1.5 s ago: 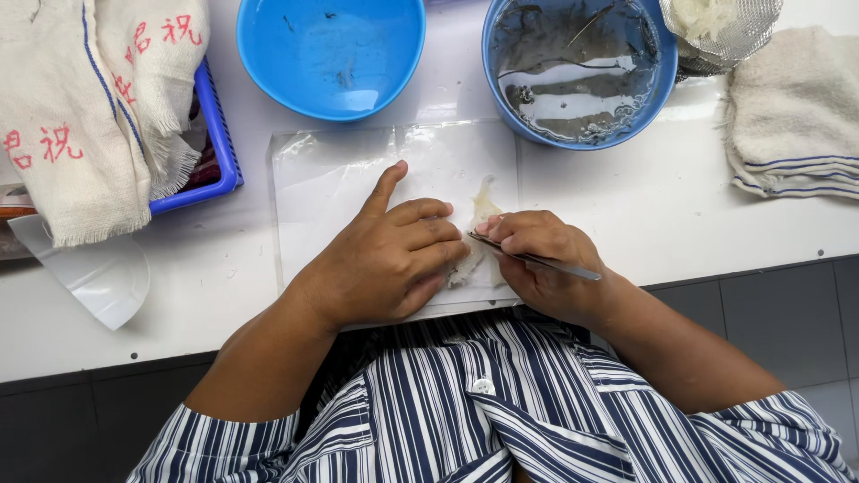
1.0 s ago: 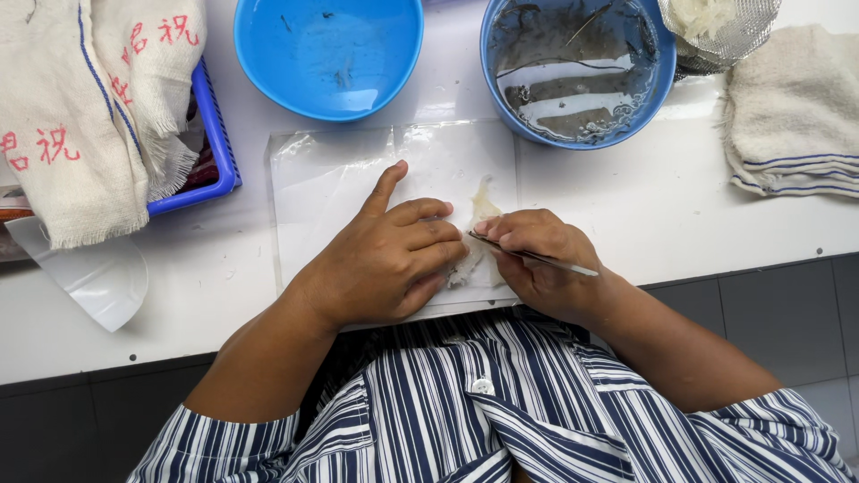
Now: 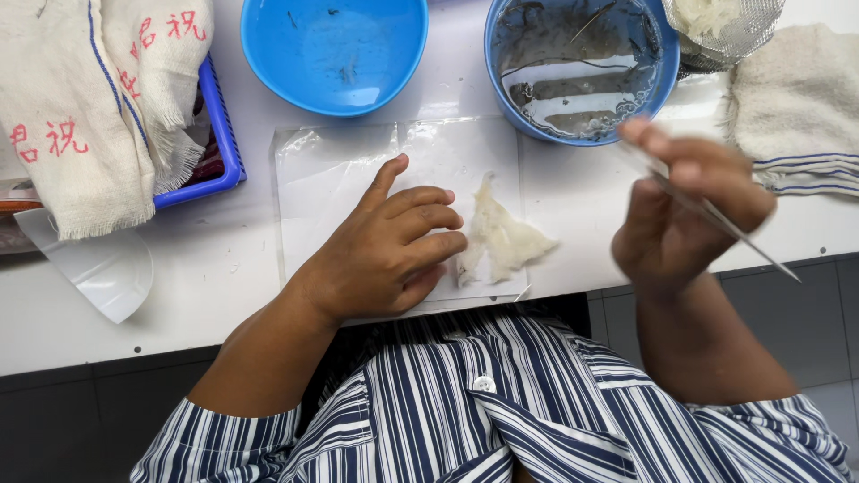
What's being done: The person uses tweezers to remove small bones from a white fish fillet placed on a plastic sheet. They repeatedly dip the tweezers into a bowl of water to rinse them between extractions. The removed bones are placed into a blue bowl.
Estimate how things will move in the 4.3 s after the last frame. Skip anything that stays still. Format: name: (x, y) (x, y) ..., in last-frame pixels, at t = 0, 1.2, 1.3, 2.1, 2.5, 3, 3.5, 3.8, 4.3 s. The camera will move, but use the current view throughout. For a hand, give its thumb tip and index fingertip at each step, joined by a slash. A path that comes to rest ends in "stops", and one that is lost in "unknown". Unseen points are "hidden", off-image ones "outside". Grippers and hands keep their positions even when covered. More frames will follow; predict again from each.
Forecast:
metal tweezers: (709, 211) (541, 250) (537, 249) (543, 249) (542, 248) (528, 250) (536, 243) (533, 242) (556, 235)
left hand: (446, 260)/(459, 246) (434, 277)/(451, 259) stops
right hand: (656, 182)/(692, 175) (501, 242)/(518, 247) (496, 245)/(512, 244) (498, 245)/(513, 245) (500, 247)/(511, 244) (491, 251)/(498, 250) (497, 247)/(507, 240) (496, 245)/(504, 240) (511, 235)/(529, 231)

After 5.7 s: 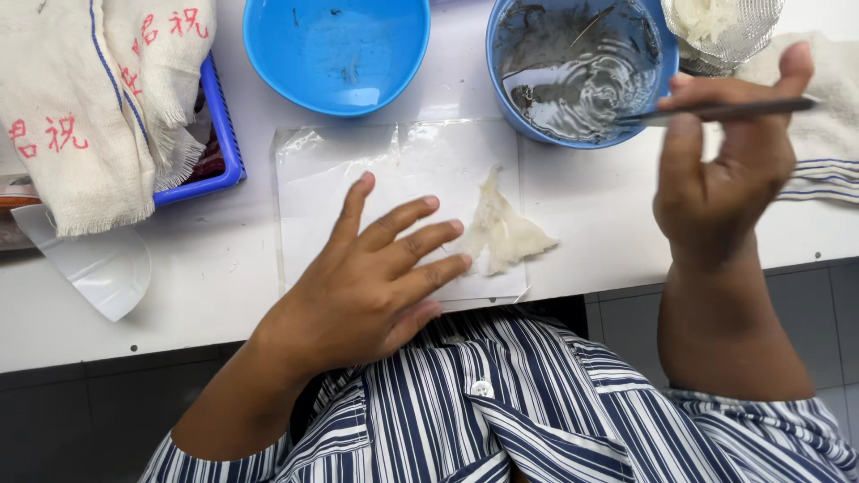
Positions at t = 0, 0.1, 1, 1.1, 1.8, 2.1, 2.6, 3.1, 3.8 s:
metal tweezers: (718, 111) (732, 175) (531, 258) (543, 256) (535, 254) (536, 257) (700, 117) (538, 274) (533, 277)
left hand: (441, 303)/(465, 263) (440, 313)/(471, 274) (439, 318)/(471, 273) (439, 319)/(471, 274) (439, 320)/(473, 274) (439, 320)/(473, 273) (433, 292)/(458, 261) (437, 316)/(465, 277) (437, 316)/(468, 275)
right hand: (692, 113)/(674, 102) (712, 170)/(718, 157) (496, 267)/(499, 254) (506, 263)/(516, 257) (500, 264)/(507, 255) (500, 264)/(506, 258) (670, 112)/(657, 115) (500, 274)/(510, 269) (496, 275)/(503, 275)

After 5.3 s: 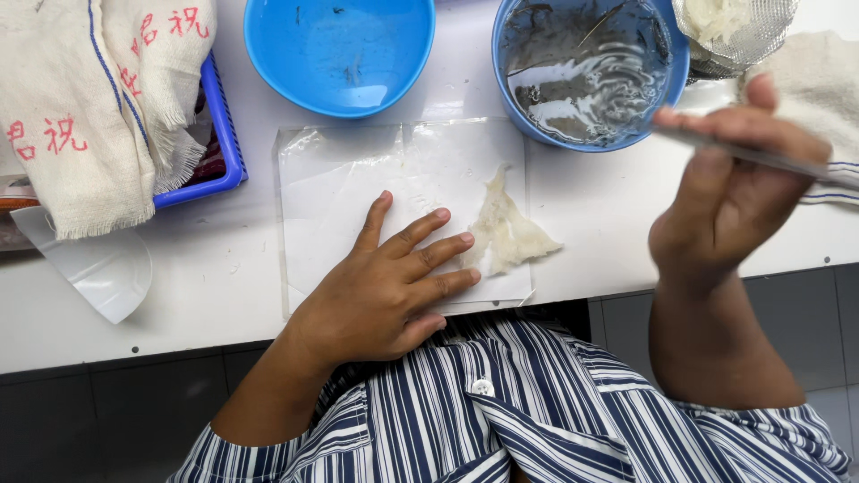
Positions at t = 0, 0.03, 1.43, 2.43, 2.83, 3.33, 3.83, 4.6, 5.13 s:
metal tweezers: (745, 153) (737, 188) (549, 266) (540, 257) (546, 256) (540, 259) (553, 254) (542, 256) (539, 261)
right hand: (695, 146)/(701, 140) (707, 170)/(719, 166) (511, 265)/(521, 262) (505, 259)/(512, 251) (510, 256)/(516, 253) (503, 260)/(513, 254) (514, 256)/(520, 250) (507, 259)/(515, 251) (504, 262)/(510, 254)

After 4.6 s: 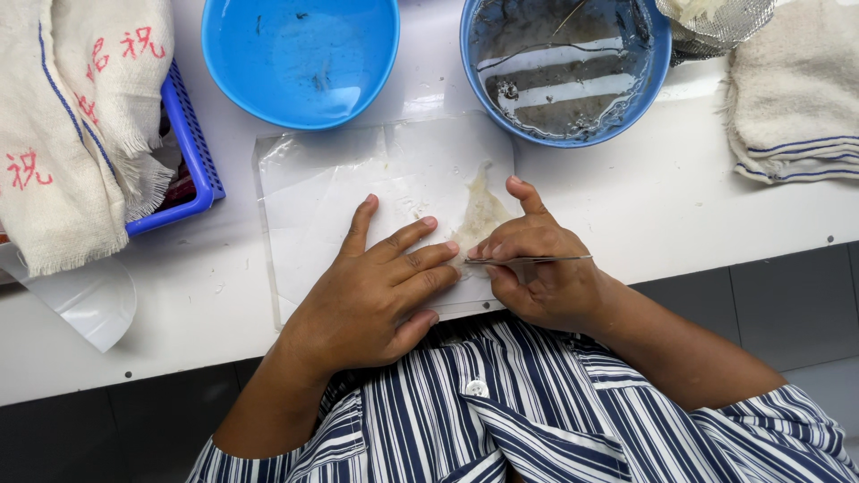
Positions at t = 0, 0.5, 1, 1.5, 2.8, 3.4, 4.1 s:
metal tweezers: (528, 259) (525, 264) (530, 264) (537, 264) (565, 248) (605, 244) (536, 264)
right hand: (492, 263)/(498, 256) (490, 265)/(494, 259) (497, 265)/(499, 262) (500, 263)/(506, 262) (519, 258)/(538, 250) (545, 255)/(577, 238) (497, 269)/(502, 266)

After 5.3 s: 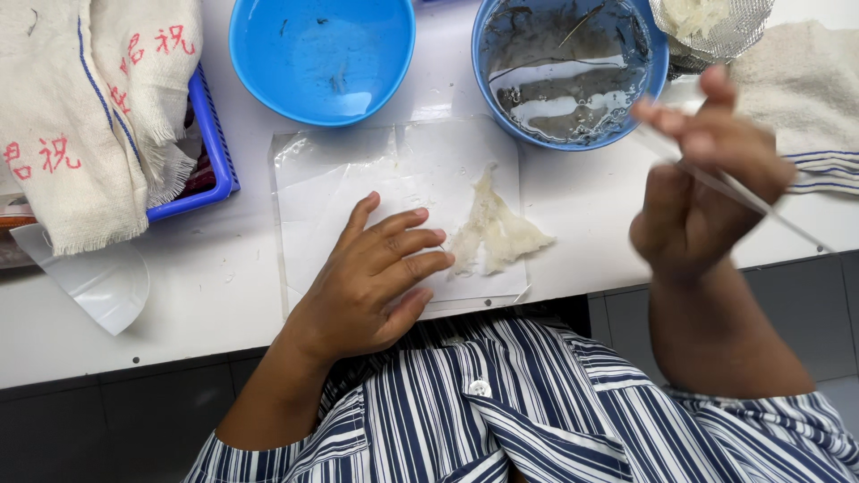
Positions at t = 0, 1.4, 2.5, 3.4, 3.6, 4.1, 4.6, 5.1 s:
metal tweezers: (727, 188) (534, 250) (528, 250) (683, 231) (684, 108) (533, 261) stops
left hand: (428, 286)/(447, 262) (440, 302)/(465, 258) (441, 301)/(467, 259) (438, 300)/(461, 271) stops
right hand: (676, 162)/(698, 149) (495, 251)/(501, 249) (488, 254)/(498, 247) (606, 206)/(649, 210) (649, 105)/(644, 101) (492, 263)/(498, 256) stops

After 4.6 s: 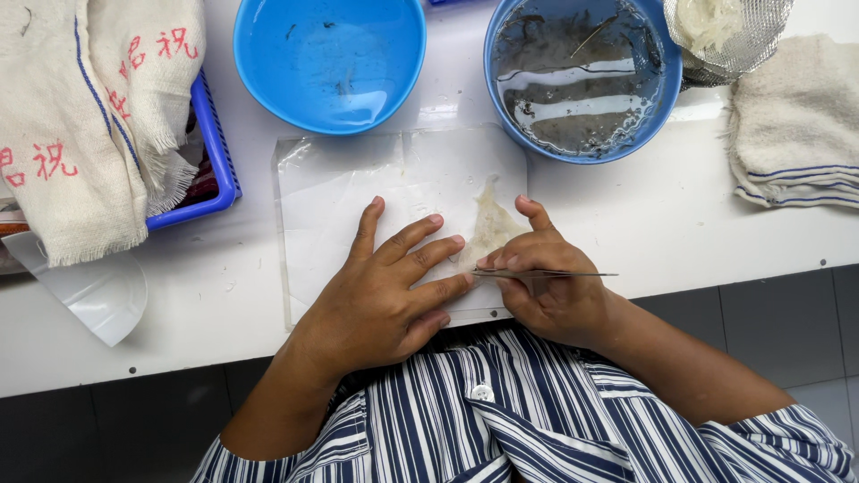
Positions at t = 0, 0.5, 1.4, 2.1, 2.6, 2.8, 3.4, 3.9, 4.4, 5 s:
metal tweezers: (544, 274) (543, 271) (714, 177) (527, 272) (532, 272) (534, 272) (534, 267) (719, 230) (575, 243) (564, 249)
left hand: (446, 312)/(470, 281) (447, 313)/(470, 281) (441, 309)/(464, 282) (442, 310)/(470, 274) (441, 313)/(466, 274) (441, 312)/(466, 275) (441, 314)/(465, 274) (439, 315)/(463, 277) (455, 320)/(478, 262) (464, 327)/(480, 247)
right hand: (502, 277)/(510, 269) (502, 274)/(509, 269) (675, 160)/(675, 137) (490, 268)/(495, 268) (492, 269)/(499, 264) (495, 264)/(502, 271) (494, 262)/(504, 263) (641, 192)/(679, 193) (521, 239)/(542, 239) (518, 245)/(534, 245)

